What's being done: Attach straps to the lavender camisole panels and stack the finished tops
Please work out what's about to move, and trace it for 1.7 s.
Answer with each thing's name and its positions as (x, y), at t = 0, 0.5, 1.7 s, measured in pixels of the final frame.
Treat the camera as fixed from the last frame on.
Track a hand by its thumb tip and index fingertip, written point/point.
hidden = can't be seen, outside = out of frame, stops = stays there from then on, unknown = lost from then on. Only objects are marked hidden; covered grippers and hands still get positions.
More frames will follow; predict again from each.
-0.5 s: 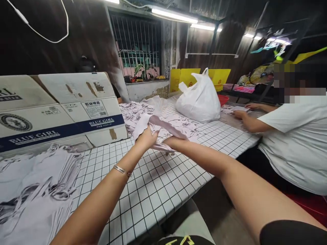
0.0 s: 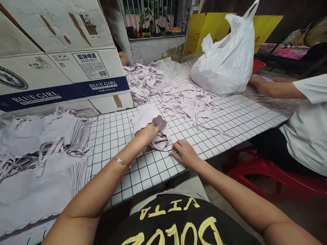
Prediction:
lavender camisole top: (159, 109) (152, 121) (149, 82)
right hand: (172, 152)/(175, 149) (158, 127)/(163, 126) (185, 69)/(188, 69)

